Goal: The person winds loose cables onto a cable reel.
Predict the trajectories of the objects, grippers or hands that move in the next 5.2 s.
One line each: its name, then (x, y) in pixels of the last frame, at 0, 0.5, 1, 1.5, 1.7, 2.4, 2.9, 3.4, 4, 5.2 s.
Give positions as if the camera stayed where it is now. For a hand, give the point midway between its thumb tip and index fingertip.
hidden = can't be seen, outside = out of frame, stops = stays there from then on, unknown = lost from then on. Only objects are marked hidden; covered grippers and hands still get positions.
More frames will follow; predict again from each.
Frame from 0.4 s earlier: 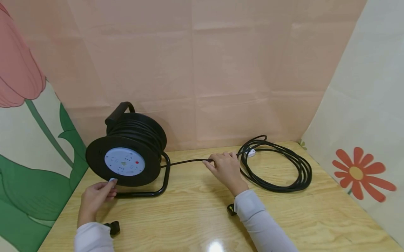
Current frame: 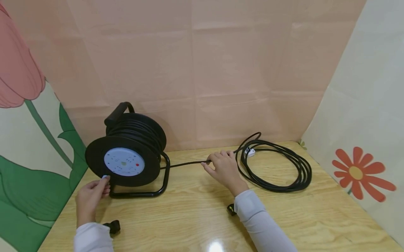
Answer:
left hand: (119, 180) (114, 175) (115, 175) (114, 175) (114, 175) (108, 171) (103, 165) (99, 159) (99, 154) (118, 146)
right hand: (216, 163) (212, 165) (219, 169) (239, 160) (253, 155) (250, 154) (243, 155) (235, 157) (231, 158) (212, 168)

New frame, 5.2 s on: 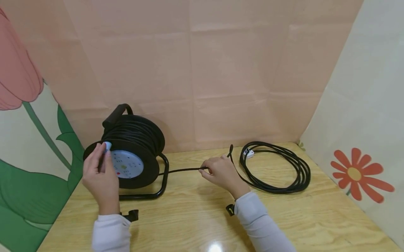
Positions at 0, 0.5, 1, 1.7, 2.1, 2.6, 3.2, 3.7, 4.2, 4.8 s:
left hand: (116, 148) (127, 147) (140, 149) (153, 155) (153, 156) (156, 156) (159, 157) (162, 162) (164, 168) (165, 172)
right hand: (211, 170) (209, 170) (204, 175) (201, 181) (200, 180) (200, 175) (198, 171) (194, 170) (187, 169) (186, 172)

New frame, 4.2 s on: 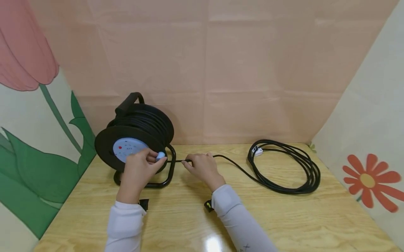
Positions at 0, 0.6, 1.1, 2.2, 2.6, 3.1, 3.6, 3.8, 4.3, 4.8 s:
left hand: (172, 159) (173, 164) (171, 168) (169, 172) (169, 173) (167, 175) (163, 177) (161, 177) (157, 180) (150, 181)
right hand: (194, 162) (193, 165) (190, 164) (208, 177) (234, 178) (274, 166) (296, 163) (292, 160) (288, 154) (285, 158)

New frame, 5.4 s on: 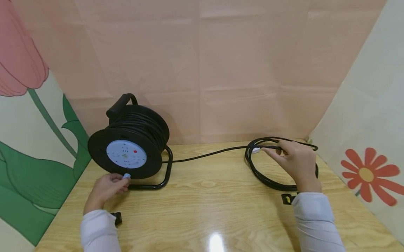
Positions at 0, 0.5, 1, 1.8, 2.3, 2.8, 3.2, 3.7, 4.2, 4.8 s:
left hand: (138, 180) (132, 179) (127, 175) (118, 171) (112, 167) (108, 161) (104, 156) (102, 153) (101, 149) (101, 146)
right hand: (283, 153) (275, 154) (274, 156) (265, 158) (261, 161) (257, 160) (256, 164) (251, 164) stops

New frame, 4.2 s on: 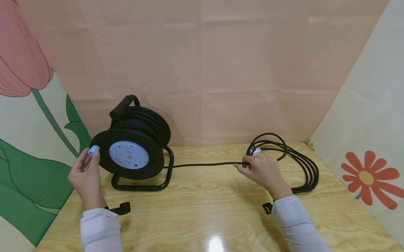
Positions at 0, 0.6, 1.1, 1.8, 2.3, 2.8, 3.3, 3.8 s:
left hand: (103, 149) (104, 146) (108, 139) (115, 136) (124, 135) (132, 136) (139, 138) (145, 140)
right hand: (251, 167) (251, 167) (246, 167) (241, 170) (234, 169) (227, 168) (219, 168) (214, 168)

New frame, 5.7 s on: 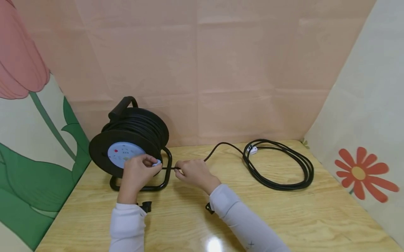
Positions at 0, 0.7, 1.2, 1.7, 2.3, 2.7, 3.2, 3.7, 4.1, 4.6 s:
left hand: (169, 165) (167, 175) (167, 175) (166, 175) (164, 177) (163, 177) (161, 178) (156, 180) (155, 181) (148, 181)
right hand: (186, 169) (185, 177) (198, 176) (226, 170) (249, 171) (261, 171) (285, 167) (294, 168) (304, 167) (294, 166)

